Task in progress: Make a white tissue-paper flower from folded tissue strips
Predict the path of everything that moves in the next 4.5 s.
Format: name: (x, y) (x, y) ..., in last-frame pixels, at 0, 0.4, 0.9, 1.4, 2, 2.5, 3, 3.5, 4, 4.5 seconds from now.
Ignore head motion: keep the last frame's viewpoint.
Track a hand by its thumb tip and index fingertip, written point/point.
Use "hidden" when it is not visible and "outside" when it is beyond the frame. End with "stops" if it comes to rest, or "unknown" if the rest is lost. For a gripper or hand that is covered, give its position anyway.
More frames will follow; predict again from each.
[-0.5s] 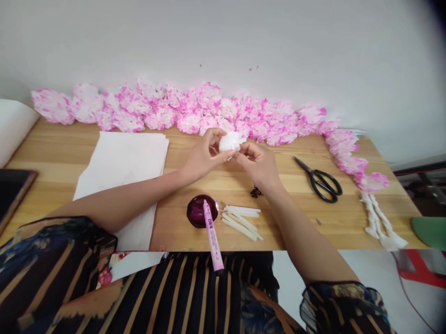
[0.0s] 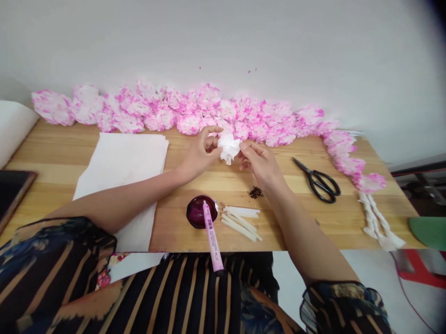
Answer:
left hand: (223, 150)/(222, 133) (222, 145)/(221, 132) (227, 153)/(224, 132) (221, 148)/(218, 138) (231, 157)/(229, 158) (230, 155)/(227, 159) stops
right hand: (240, 144)/(237, 153) (234, 152)/(237, 159) (234, 147)/(236, 157) (235, 153)/(230, 151) (234, 153)/(231, 149) (235, 154)/(232, 153) (234, 155)/(228, 154) (233, 156)/(230, 157) stops

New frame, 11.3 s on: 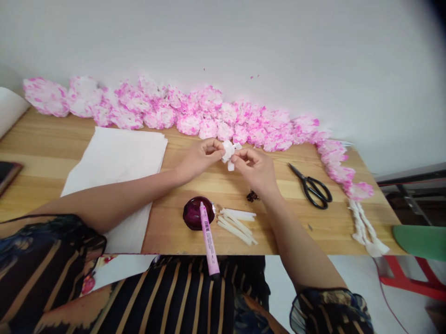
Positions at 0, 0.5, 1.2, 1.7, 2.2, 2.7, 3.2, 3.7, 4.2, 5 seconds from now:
left hand: (226, 152)/(222, 154) (227, 156)/(224, 159) (222, 148)/(218, 150) (230, 156)/(226, 153) (226, 152)/(223, 155) (231, 150)/(225, 156) (232, 157)/(227, 156) (226, 149)/(221, 150) (234, 157)/(229, 157) (235, 160)/(229, 155)

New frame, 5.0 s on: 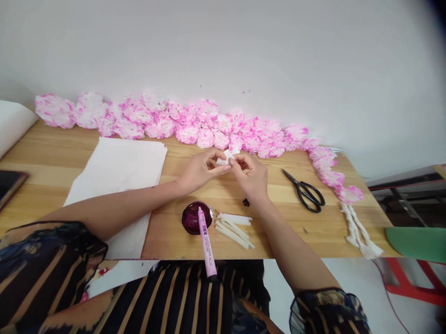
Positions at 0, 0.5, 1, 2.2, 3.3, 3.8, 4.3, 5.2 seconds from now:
left hand: (231, 167)/(226, 162) (225, 158)/(219, 160) (230, 159)/(223, 162) (222, 150)/(218, 152) (227, 155)/(230, 149) (228, 163)/(237, 151) (225, 155)/(226, 162) (217, 146)/(228, 150)
right hand: (231, 161)/(229, 163) (233, 157)/(231, 160) (229, 162)/(226, 165) (230, 164)/(233, 161) (228, 162)/(236, 153) (233, 158)/(235, 147) (237, 157)/(238, 146) (229, 161)/(229, 163)

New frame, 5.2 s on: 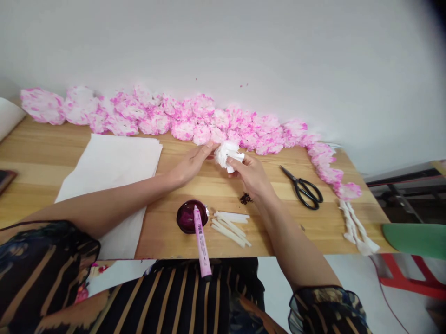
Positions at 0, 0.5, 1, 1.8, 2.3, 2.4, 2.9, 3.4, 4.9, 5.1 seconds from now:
white tissue-paper flower: (228, 156) (232, 159) (239, 151) (230, 166) (223, 149) (223, 148) (221, 151) (221, 160) (219, 165) (218, 165)
left hand: (212, 142)/(225, 146) (222, 157)/(237, 151) unknown
right hand: (225, 158)/(226, 160) (230, 160)/(230, 164) (237, 155)/(236, 161) (224, 167)/(226, 174) (240, 147)/(229, 155) (240, 149)/(232, 147) (225, 162)/(229, 153) (233, 162)/(231, 141) (226, 164)/(220, 147) (230, 161)/(225, 146)

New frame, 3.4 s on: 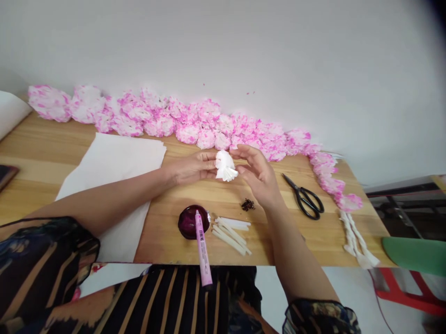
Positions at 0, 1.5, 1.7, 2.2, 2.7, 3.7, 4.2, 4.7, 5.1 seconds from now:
left hand: (224, 164)/(228, 161) (219, 169)/(226, 153) (216, 168)/(224, 153) (217, 164)/(221, 152) (218, 161)/(220, 152) (262, 164)/(257, 172) (222, 177)/(215, 185) (215, 172)/(218, 171) (215, 175)/(216, 173)
right hand: (237, 169)/(237, 148) (229, 170)/(225, 152) (234, 167)/(229, 152) (223, 175)/(218, 171) (223, 174)/(219, 173) (224, 174)/(220, 169) (226, 171)/(223, 162) (221, 173)/(220, 162) (223, 174)/(218, 161)

